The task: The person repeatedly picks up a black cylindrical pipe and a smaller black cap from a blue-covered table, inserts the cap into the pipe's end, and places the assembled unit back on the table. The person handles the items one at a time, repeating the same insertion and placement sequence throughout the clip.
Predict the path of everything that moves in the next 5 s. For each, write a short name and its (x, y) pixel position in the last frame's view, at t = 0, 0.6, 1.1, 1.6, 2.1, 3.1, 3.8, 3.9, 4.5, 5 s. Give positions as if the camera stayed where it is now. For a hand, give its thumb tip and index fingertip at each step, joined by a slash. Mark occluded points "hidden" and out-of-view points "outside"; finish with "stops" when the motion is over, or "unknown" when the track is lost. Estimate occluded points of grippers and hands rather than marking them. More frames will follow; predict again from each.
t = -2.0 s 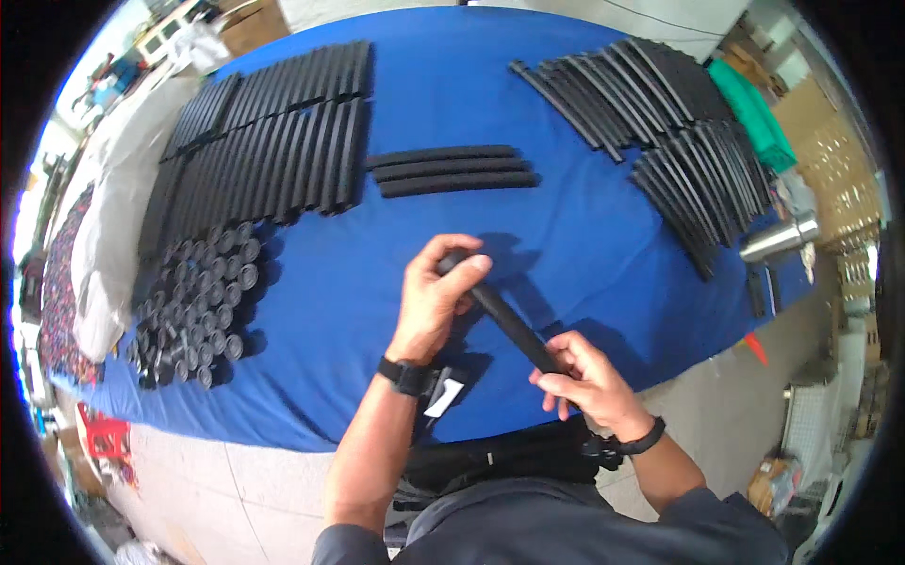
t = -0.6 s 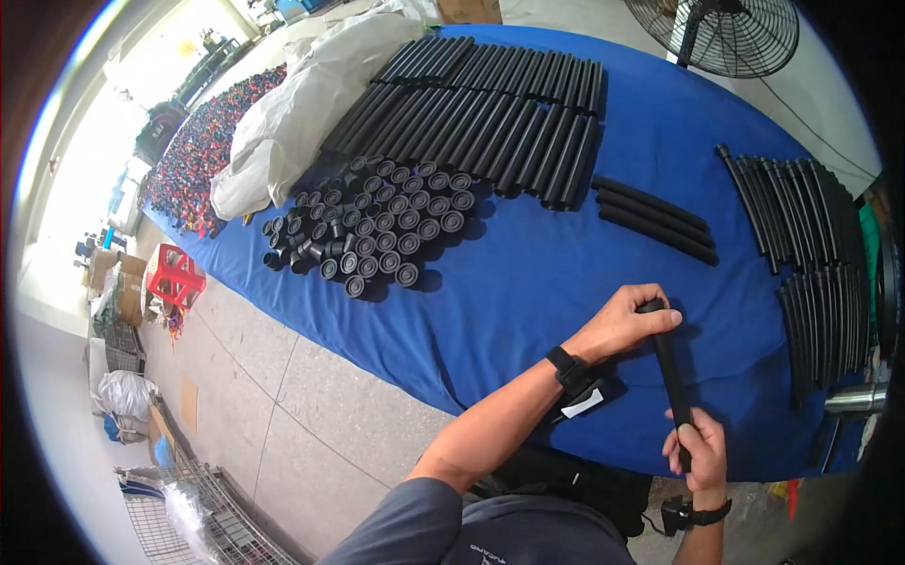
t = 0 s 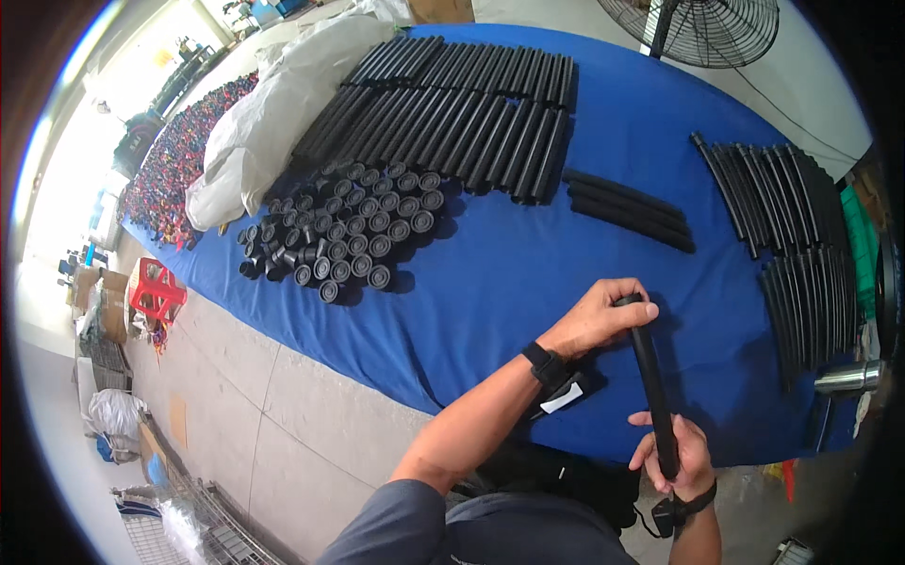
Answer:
black pipe with end cap: (652, 384) (647, 367) (642, 381) (642, 367) (650, 356) (770, 197) hidden hidden hidden hidden
black pipe: (633, 225) (633, 225) (633, 225) (633, 225) (633, 225) (633, 225) (633, 225) (633, 225) (626, 238) (639, 316)
left hand: (656, 306)/(646, 314) (649, 307)/(642, 310) (638, 304)/(628, 311) (636, 306)/(624, 313) (635, 300)/(625, 305) (639, 312)/(638, 302) (642, 322)/(643, 306) (645, 318)/(647, 306) (634, 295)/(624, 317) (567, 315)/(553, 318)
right hand: (684, 413)/(646, 428) (657, 415)/(650, 409) (663, 409)/(636, 417) (655, 398)/(643, 404) (663, 394)/(666, 387) (747, 209)/(757, 206) (755, 213)/(770, 207) (763, 207)/(775, 205) (662, 277)/(668, 241) (647, 347)/(657, 330)

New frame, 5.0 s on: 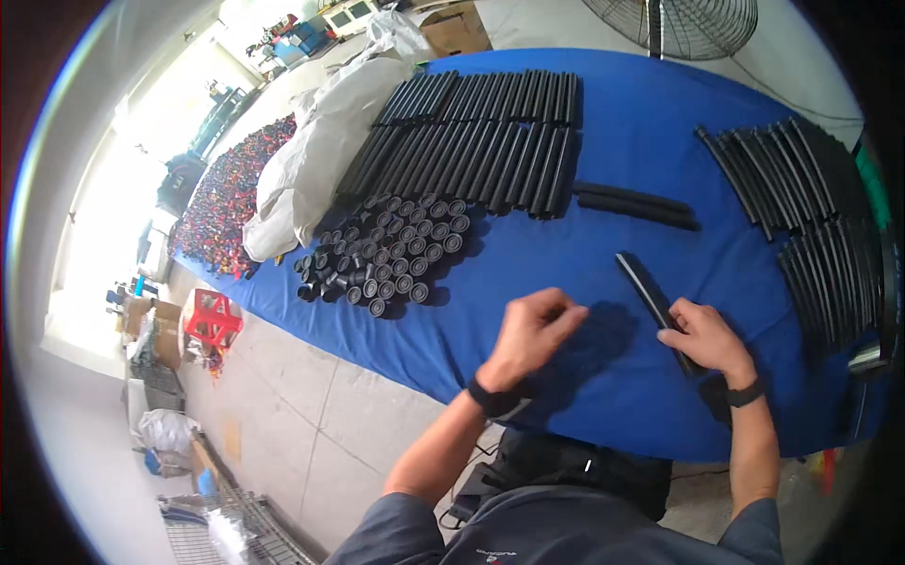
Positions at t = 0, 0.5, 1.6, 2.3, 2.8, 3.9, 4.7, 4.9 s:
black pipe: (656, 309) (666, 328) (688, 357) (682, 361) (747, 332) (688, 350) (688, 360) (687, 360)
small black cap: hidden (392, 286) (642, 334) (646, 353) (639, 367) (648, 347) stops
left hand: (582, 313)/(571, 317) (412, 311)/(419, 277) (665, 356)/(686, 326) (663, 385)/(694, 353) (672, 357)/(688, 355) (676, 366)/(698, 337) (671, 375)/(700, 347) (671, 375)/(699, 347)
right hand: (666, 339)/(676, 322) (670, 352)/(671, 331) (705, 393)/(704, 363) (699, 399)/(705, 374) (738, 350)/(745, 332) (696, 377)/(717, 348) (704, 390)/(710, 367) (703, 399)/(711, 370)

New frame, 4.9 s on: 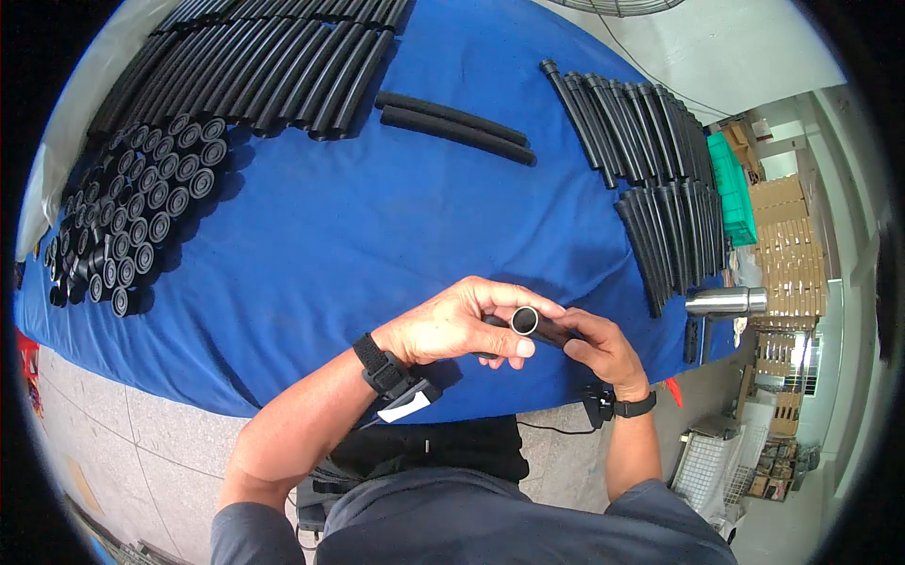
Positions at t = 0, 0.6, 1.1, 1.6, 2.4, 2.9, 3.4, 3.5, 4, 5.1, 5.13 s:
black pipe: (549, 331) (554, 331) (553, 328) (551, 328) (550, 303) (549, 306) (549, 307) (550, 307) (477, 340) (453, 324) (452, 324)
small black cap: (493, 323) (496, 323) (496, 325) (494, 322) (487, 274) (495, 279) (504, 282) (503, 283) (413, 232) stops
left hand: (531, 351)/(558, 311) (532, 357)/(557, 317) (533, 359)/(559, 316) (533, 355)/(558, 315) (474, 244)/(492, 232) (480, 238)/(515, 257) (488, 248)/(522, 253) (486, 245)/(519, 253) (405, 187)/(421, 214) (383, 187)/(420, 232) (382, 188)/(420, 232)
right hand: (555, 359)/(557, 325) (563, 346)/(562, 319) (561, 348)/(563, 315) (557, 346)/(557, 315) (553, 319)/(538, 309) (551, 322)/(536, 310) (551, 322)/(538, 311) (550, 322)/(537, 310) (505, 355)/(461, 346) (466, 359)/(454, 335) (465, 359)/(456, 333)

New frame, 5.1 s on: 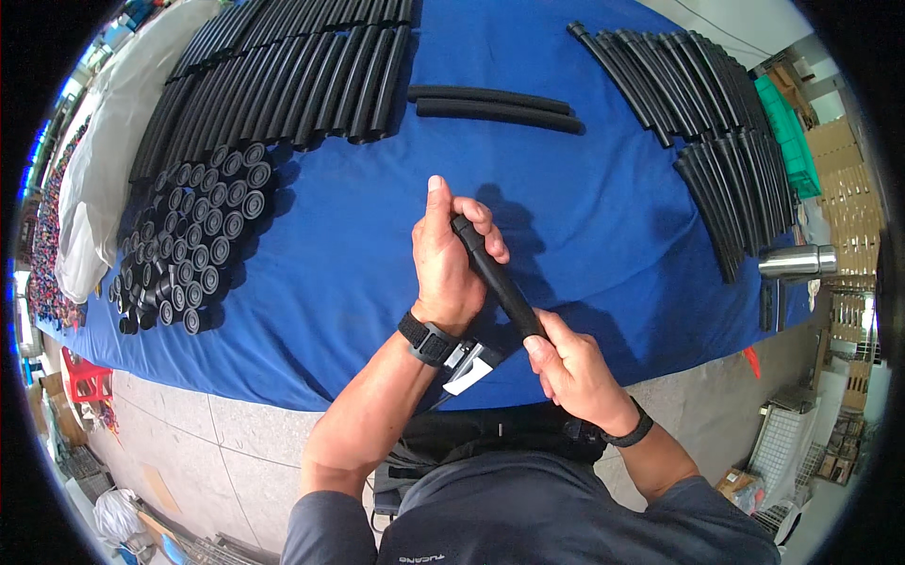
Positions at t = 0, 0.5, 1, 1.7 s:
black pipe: (515, 307) (515, 311) (512, 309) (540, 313)
small black cap: (461, 225) (445, 232) (444, 232) (461, 208)
left hand: (427, 181)/(473, 219) (406, 170)/(456, 201) (411, 171)/(454, 198) (480, 195)/(481, 202)
right hand: (531, 341)/(522, 314) (537, 366)/(523, 320) (525, 361)/(523, 315) (581, 335)/(542, 337)

